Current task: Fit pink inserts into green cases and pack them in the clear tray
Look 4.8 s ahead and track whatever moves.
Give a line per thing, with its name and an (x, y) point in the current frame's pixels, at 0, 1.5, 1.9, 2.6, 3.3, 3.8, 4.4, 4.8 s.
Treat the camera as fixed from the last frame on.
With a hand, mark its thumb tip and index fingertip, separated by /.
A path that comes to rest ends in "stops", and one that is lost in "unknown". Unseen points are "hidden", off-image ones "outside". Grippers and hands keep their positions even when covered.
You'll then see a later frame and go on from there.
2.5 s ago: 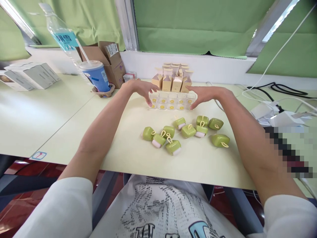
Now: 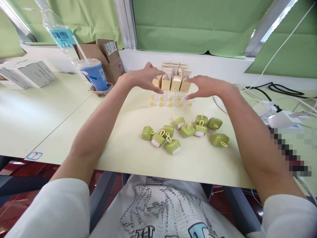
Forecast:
green case with yellow loop: (147, 133) (171, 125) (173, 118) (154, 109) stops
green case with yellow loop: (158, 139) (158, 139) (158, 139) (158, 139) (158, 139) (157, 133) (170, 115) (172, 116)
pink insert: hidden (165, 118) (164, 116) (141, 110) stops
pink insert: (155, 143) (155, 143) (155, 143) (155, 143) (155, 143) (153, 136) (166, 118) (166, 117)
left hand: (164, 94)/(168, 76) (174, 127)/(175, 109) (165, 119)/(168, 105) (140, 117)/(143, 110) (150, 110)/(151, 109) (147, 103)/(147, 103) (168, 120)/(165, 116) (169, 123)/(169, 113)
right hand: (183, 101)/(183, 82) (175, 127)/(170, 112) (175, 126)/(170, 105) (154, 109)/(149, 108) (160, 106)/(156, 108) (156, 137)/(154, 135) (171, 120)/(161, 110) (172, 120)/(162, 112)

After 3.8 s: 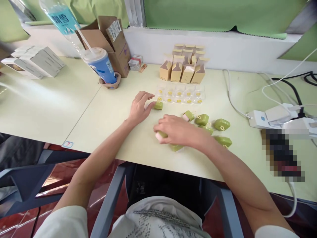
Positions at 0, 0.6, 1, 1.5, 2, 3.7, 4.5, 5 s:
green case with yellow loop: (162, 134) (176, 121) (178, 120) (177, 119) (189, 99) (169, 103) stops
pink insert: (158, 137) (172, 123) (172, 121) (171, 123) (160, 118) (156, 115) stops
left hand: (155, 101)/(155, 99) (174, 124)/(171, 119) (174, 124)/(175, 115) (173, 125)/(175, 119) (162, 122)/(164, 117) unknown
right hand: (161, 138)/(159, 135) (176, 125)/(167, 115) (178, 124)/(169, 115) (179, 121)/(171, 113) (185, 100)/(184, 96) unknown

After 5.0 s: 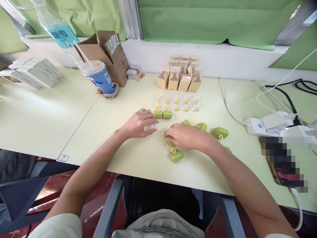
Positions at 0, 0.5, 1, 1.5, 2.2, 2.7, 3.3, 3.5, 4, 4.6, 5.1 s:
green case with yellow loop: (170, 141) (169, 146) (169, 146) (169, 146) (167, 146) (182, 111) (196, 90) (190, 93) (193, 91) (196, 88) (182, 112)
pink insert: (146, 117) (145, 117) (154, 122) (154, 124) (155, 127) stops
pink insert: (152, 126) (152, 126) (161, 123) (162, 124) (163, 131) stops
pink insert: hidden hidden hidden hidden hidden (176, 113) (187, 95) (183, 97) (182, 98) (184, 108) (174, 136)
left hand: (158, 128)/(157, 125) (151, 123)/(148, 119) (157, 124)/(155, 120) (158, 128)/(157, 123) (162, 133)/(164, 127) (166, 130)/(166, 115) (192, 103)/(198, 88) (186, 103)/(191, 94) (186, 102)/(187, 98) (183, 115)/(188, 111) (170, 123)/(169, 127)
right hand: (172, 138)/(169, 142) (163, 127)/(156, 127) (163, 123)/(160, 122) (165, 126)/(160, 124) (165, 146)/(167, 144) (179, 104)/(176, 108) (185, 92)/(187, 90) (180, 94)/(178, 92) (185, 93)/(176, 86) (191, 91)/(188, 85) (182, 116)/(174, 111)

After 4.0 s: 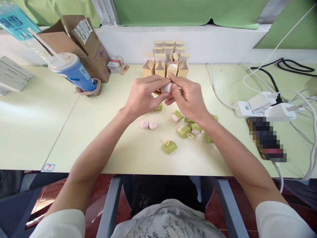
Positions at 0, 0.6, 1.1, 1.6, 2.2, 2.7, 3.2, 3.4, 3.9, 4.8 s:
green case with yellow loop: (177, 78) (181, 75) (170, 103) (166, 106) stops
pink insert: (167, 88) (170, 98) (165, 128) stops
left hand: (171, 91)/(173, 87) (170, 105)/(174, 101) (159, 116)/(159, 120) (143, 110)/(139, 109) (143, 109)/(138, 107) (138, 88)/(141, 83) (142, 90)/(142, 86) (146, 92)/(145, 84) stops
right hand: (168, 81)/(159, 75) (175, 78)/(172, 73) (171, 107)/(163, 103) (171, 108)/(163, 103) (170, 107)/(163, 103) (186, 89)/(181, 83) (184, 91)/(190, 80) (185, 90)/(183, 83) (183, 92)/(177, 88) (177, 91)/(175, 92)

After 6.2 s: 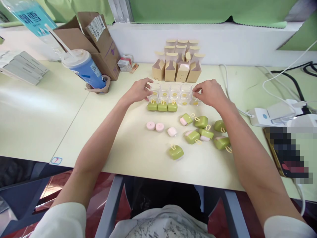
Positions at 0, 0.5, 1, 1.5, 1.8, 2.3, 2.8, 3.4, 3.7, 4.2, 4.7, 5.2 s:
green case with yellow loop: (186, 119) (186, 119) (188, 111) (193, 87) (194, 88) (195, 90) (184, 109) (185, 108) (183, 107) stops
green case with yellow loop: (193, 137) (193, 137) (193, 137) (193, 137) (193, 137) (193, 137) (193, 137) (193, 137) (193, 137) (193, 137) (191, 136) (183, 137)
pink insert: (183, 121) (183, 121) (183, 114) (183, 91) (187, 95) (172, 110) (168, 123) stops
left hand: (151, 93)/(154, 84) (150, 92)/(153, 82) (163, 78)/(167, 76) (183, 92)/(188, 89) (185, 98)/(191, 89) (173, 112)/(174, 111) (164, 122)/(162, 127) (149, 100)/(147, 101) (151, 108)/(150, 103) (151, 109)/(150, 99) (159, 109)/(158, 100) (166, 102)/(165, 101)
right hand: (194, 94)/(191, 94) (193, 93)/(191, 92) (187, 120)/(183, 112) (177, 94)/(178, 91) (178, 91)/(186, 103) (189, 95)/(184, 86) (189, 111)/(183, 109) (191, 109)/(186, 107) (190, 108)/(183, 106) (192, 108)/(185, 104) (195, 142)/(190, 136) (190, 140)/(189, 130)

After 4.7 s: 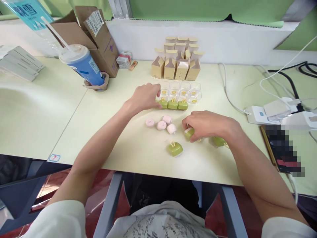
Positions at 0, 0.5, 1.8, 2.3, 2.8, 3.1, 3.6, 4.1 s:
green case with yellow loop: (190, 134) (182, 134) (180, 86) (182, 85) (181, 83) (177, 86) (180, 98) (175, 98)
pink insert: hidden hidden (185, 89) (182, 91) (180, 90) (182, 91) (188, 102) (183, 128)
left hand: (158, 107)/(157, 98) (166, 100)/(164, 99) (179, 95)/(188, 82) (174, 94)/(185, 87) (176, 91)/(190, 81) (172, 97)/(192, 77) (179, 107)/(185, 97) (177, 106)/(180, 95)
right hand: (194, 139)/(189, 133) (189, 136)/(188, 127) (179, 82)/(187, 84) (173, 87)/(183, 86) (171, 84)/(178, 80) (175, 93)/(181, 77) (185, 109)/(185, 90) (182, 122)/(184, 118)

